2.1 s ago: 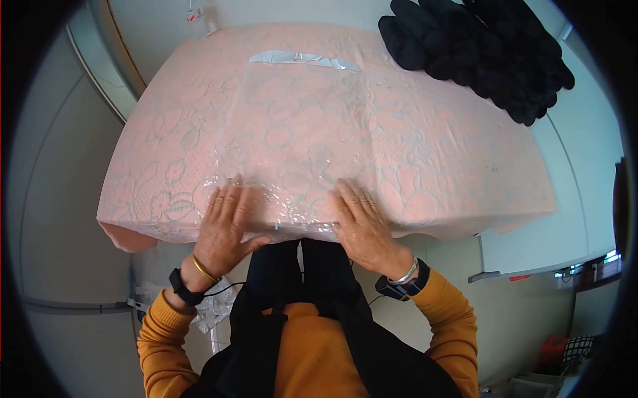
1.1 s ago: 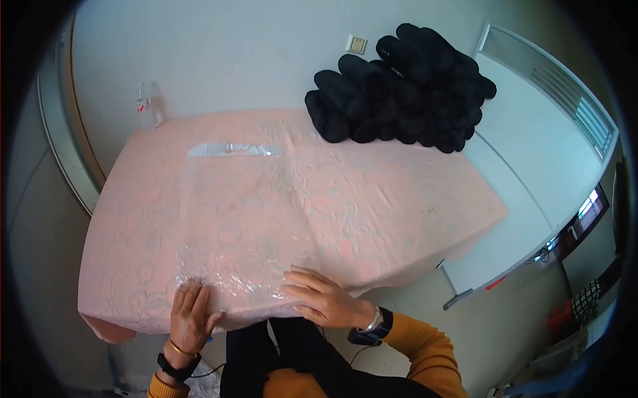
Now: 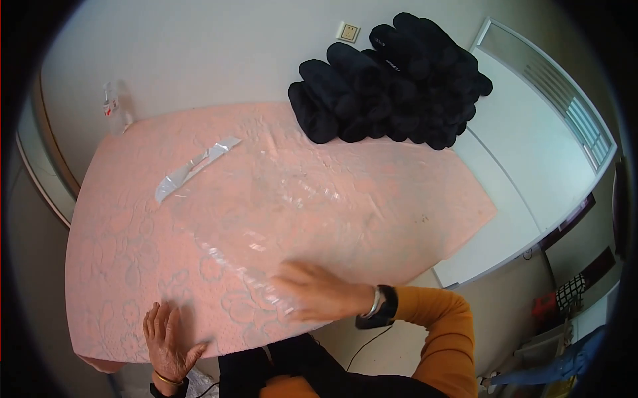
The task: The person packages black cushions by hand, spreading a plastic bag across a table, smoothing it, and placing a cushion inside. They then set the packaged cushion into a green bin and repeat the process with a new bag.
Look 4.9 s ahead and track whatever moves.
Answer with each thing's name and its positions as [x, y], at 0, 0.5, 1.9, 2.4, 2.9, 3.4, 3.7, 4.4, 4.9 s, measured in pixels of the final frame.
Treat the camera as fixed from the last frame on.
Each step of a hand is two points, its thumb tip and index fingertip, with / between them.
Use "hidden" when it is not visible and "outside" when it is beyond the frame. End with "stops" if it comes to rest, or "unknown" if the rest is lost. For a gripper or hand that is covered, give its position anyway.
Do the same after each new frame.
clear plastic bag: [264, 219] [247, 242] [247, 242] [247, 242] [251, 245] [248, 232] [249, 239] [245, 241] [257, 240]
black cushion with white lettering: [355, 70] [355, 70] [374, 84] [270, 182] [116, 255] [147, 289] [149, 287] [129, 256] [145, 279]
left hand: [207, 346]/[175, 312] [210, 349]/[176, 315] [207, 344]/[180, 315] [212, 352]/[189, 316] [129, 333]/[110, 299] [140, 339]/[106, 294] [142, 345]/[102, 291] [86, 274]/[58, 237] [111, 317]/[86, 269]
right hand: [294, 308]/[279, 274] [352, 160]/[366, 142] [399, 106]/[400, 103] [363, 209]/[341, 185] [297, 302]/[283, 287] [303, 289]/[298, 282] [294, 311]/[289, 305] [278, 311]/[279, 306] [274, 314]/[277, 310]

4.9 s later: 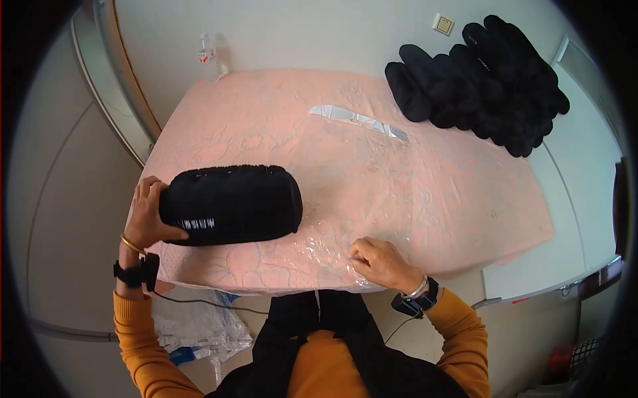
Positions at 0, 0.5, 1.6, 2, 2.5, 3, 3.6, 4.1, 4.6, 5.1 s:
clear plastic bag: [351, 191] [346, 201] [338, 214] [329, 226] [336, 236] [350, 241] [341, 232] [342, 234] [350, 229] [350, 226]
black cushion with white lettering: [231, 205] [196, 193] [232, 275] [310, 221] [325, 242] [346, 242] [345, 229] [343, 223] [360, 225] [356, 218]
left hand: [184, 234]/[169, 185] [150, 225]/[150, 203] [185, 318]/[170, 281] [244, 269]/[239, 240] [256, 258]/[252, 226] [284, 249]/[280, 220] [258, 222]/[263, 204] [340, 294]/[357, 252] [328, 255]/[337, 182] [308, 267]/[315, 187]
right hand: [354, 259]/[358, 256] [357, 251]/[361, 249] [285, 253]/[285, 249] [246, 284]/[248, 279] [376, 219]/[382, 185] [371, 239]/[376, 198] [364, 230]/[373, 191] [371, 225]/[382, 192] [368, 232]/[373, 195] [365, 234]/[369, 192]

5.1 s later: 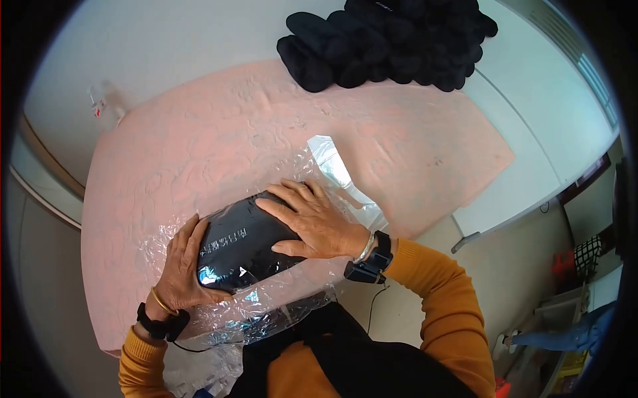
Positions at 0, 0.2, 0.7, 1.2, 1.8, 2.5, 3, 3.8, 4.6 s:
clear plastic bag: [259, 244] [261, 247] [240, 247] [242, 257] [248, 247] [243, 215] [246, 225] [279, 239] [276, 245]
black cushion with white lettering: [254, 239] [254, 242] [230, 239] [236, 251] [246, 241] [232, 215] [232, 215] [261, 242] [264, 243]
left hand: [232, 303]/[205, 220] [230, 304]/[205, 221] [210, 296]/[178, 226] [226, 300]/[208, 222] [216, 294]/[191, 223] [234, 294]/[196, 241] [245, 314]/[245, 299] [218, 212]/[217, 181] [207, 247]/[181, 214]
right hand: [275, 250]/[264, 201] [276, 249]/[265, 200] [279, 227]/[273, 183] [260, 258]/[241, 209] [283, 246]/[269, 195] [296, 253]/[292, 207] [293, 274]/[277, 247] [298, 299]/[286, 229] [344, 229]/[354, 161]

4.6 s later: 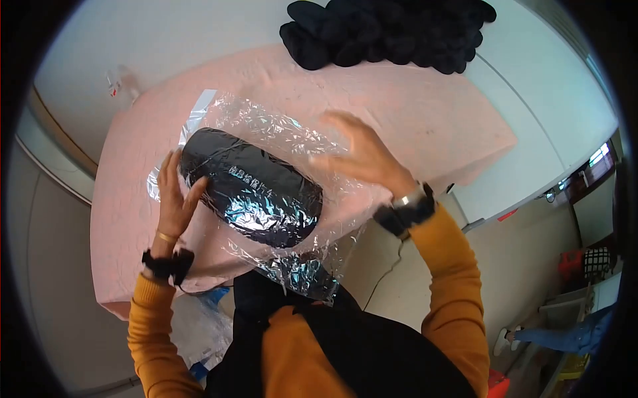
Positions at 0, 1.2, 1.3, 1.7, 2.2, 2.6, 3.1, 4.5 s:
clear plastic bag: [264, 194] [378, 142] [383, 144] [378, 144] [387, 143] [389, 136] stops
black cushion with white lettering: [251, 187] [378, 130] [383, 129] [375, 130] [380, 130] stops
left hand: [200, 188]/[181, 159] [314, 227]/[319, 179] [294, 232]/[298, 187] [246, 242]/[242, 205] [226, 259]/[209, 221] [235, 260]/[217, 221] [228, 255]/[209, 216] [240, 262]/[225, 223]
right hand: [316, 163]/[327, 108] [418, 153]/[436, 123] [424, 151]/[443, 118] [399, 185]/[400, 147] [399, 193]/[396, 176] [328, 242]/[323, 220] [346, 231]/[346, 209] [329, 221]/[333, 204]

